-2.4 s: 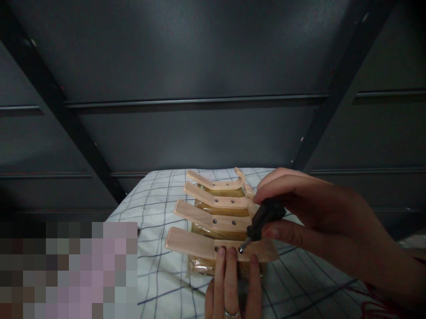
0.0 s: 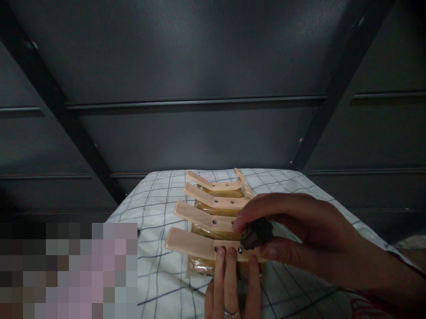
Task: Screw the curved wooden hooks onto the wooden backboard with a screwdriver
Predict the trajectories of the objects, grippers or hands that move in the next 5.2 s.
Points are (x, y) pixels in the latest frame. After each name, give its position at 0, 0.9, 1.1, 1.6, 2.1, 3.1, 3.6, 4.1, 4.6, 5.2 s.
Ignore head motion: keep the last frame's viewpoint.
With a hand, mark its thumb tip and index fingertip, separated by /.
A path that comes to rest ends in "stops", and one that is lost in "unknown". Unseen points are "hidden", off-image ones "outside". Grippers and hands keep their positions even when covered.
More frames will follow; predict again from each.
black-handled screwdriver: (253, 236) (255, 221) (255, 222) (264, 226) (258, 219) (255, 221) (260, 221) (254, 221) (260, 218) (260, 221)
left hand: (234, 283)/(254, 257) (231, 286)/(254, 255) (231, 285)/(254, 256) (231, 287)/(254, 255) (230, 287)/(241, 256) (238, 291)/(239, 253) (240, 289)/(237, 257) (244, 288)/(237, 255) (244, 290)/(238, 256) (238, 290)/(254, 260)
right hand: (247, 250)/(227, 233) (245, 223)/(232, 209) (254, 222)/(231, 204) (240, 250)/(246, 224) (247, 232)/(237, 205) (251, 222)/(240, 211) (250, 230)/(257, 207) (254, 218)/(230, 203) (250, 225)/(260, 203) (250, 227)/(255, 211)

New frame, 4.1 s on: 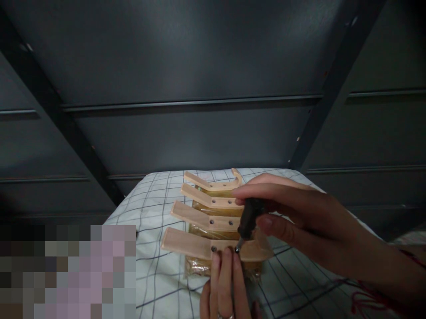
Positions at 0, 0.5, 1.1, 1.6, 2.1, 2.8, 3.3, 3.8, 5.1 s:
black-handled screwdriver: (248, 221) (254, 217) (254, 220) (251, 221) (249, 221) (252, 222) (255, 220) (250, 223) (261, 221)
left hand: (242, 288)/(234, 254) (242, 289)/(234, 256) (236, 289)/(251, 259) (239, 290)/(243, 258) (241, 292)/(244, 260) (238, 288)/(234, 256) (237, 287)/(236, 256) (236, 287)/(239, 256) (237, 288)/(240, 257)
right hand: (248, 218)/(224, 203) (245, 225)/(254, 203) (245, 226)/(250, 211) (250, 217)/(239, 206) (246, 221)/(237, 214) (239, 227)/(233, 218) (248, 222)/(251, 211) (248, 216)/(241, 207) (250, 218)/(265, 214)

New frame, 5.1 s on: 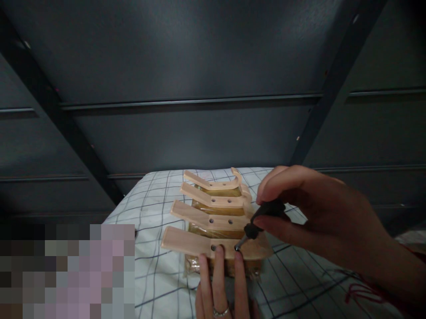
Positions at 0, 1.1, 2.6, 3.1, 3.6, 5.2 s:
black-handled screwdriver: (260, 220) (250, 221) (257, 220) (255, 225) (251, 222) (248, 215)
left hand: (237, 287)/(239, 256) (236, 287)/(239, 255) (238, 287)/(248, 257) (236, 287)/(249, 259) stops
right hand: (250, 218)/(265, 214) (257, 212)/(239, 211) (243, 226)/(253, 220) (242, 232)/(243, 222) (253, 220)/(227, 210) (247, 211)/(229, 199)

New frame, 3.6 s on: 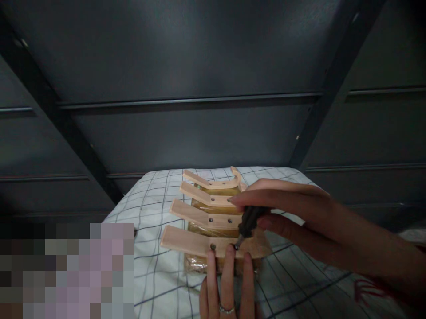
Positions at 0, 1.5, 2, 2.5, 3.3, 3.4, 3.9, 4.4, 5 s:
right hand: (251, 218)/(226, 208) (245, 210)/(228, 198) (243, 214)/(239, 205) (250, 207)/(222, 202) (252, 204)/(224, 193) (253, 205)/(227, 195) (239, 218)/(235, 216) (238, 228)/(236, 220) (233, 227)/(231, 209)

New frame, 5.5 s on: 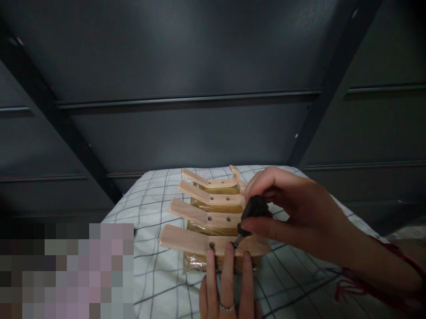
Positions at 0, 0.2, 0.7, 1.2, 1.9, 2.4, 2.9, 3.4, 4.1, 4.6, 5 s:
black-handled screwdriver: (252, 214) (252, 216) (248, 214) (247, 213) (252, 220) (249, 212) (248, 217) (247, 216) (238, 218) (251, 215) (254, 219)
right hand: (234, 221)/(246, 211) (234, 222)/(242, 208) (238, 219)/(231, 204) (247, 212)/(238, 200) (244, 224)/(229, 212) (230, 218)/(236, 206) (238, 219)/(230, 204) (241, 212)/(225, 205) (244, 212)/(229, 207) (239, 216)/(237, 209) (243, 218)/(242, 216)

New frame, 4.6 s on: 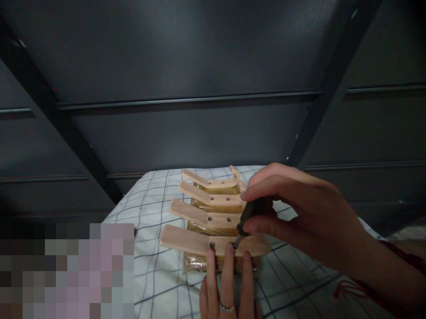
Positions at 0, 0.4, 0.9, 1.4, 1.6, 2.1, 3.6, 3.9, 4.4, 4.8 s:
black-handled screwdriver: (252, 215) (254, 219) (249, 219) (257, 215) (246, 220) (250, 217) (254, 221) (254, 213) (258, 226) (253, 226)
right hand: (239, 216)/(237, 209) (244, 218)/(243, 216) (252, 218)/(241, 215) (238, 213)/(246, 213) (245, 214)/(230, 212) (239, 220)/(235, 216) (248, 224)/(239, 219) (243, 210)/(251, 212) (243, 226)/(262, 230) (240, 223)/(235, 221)

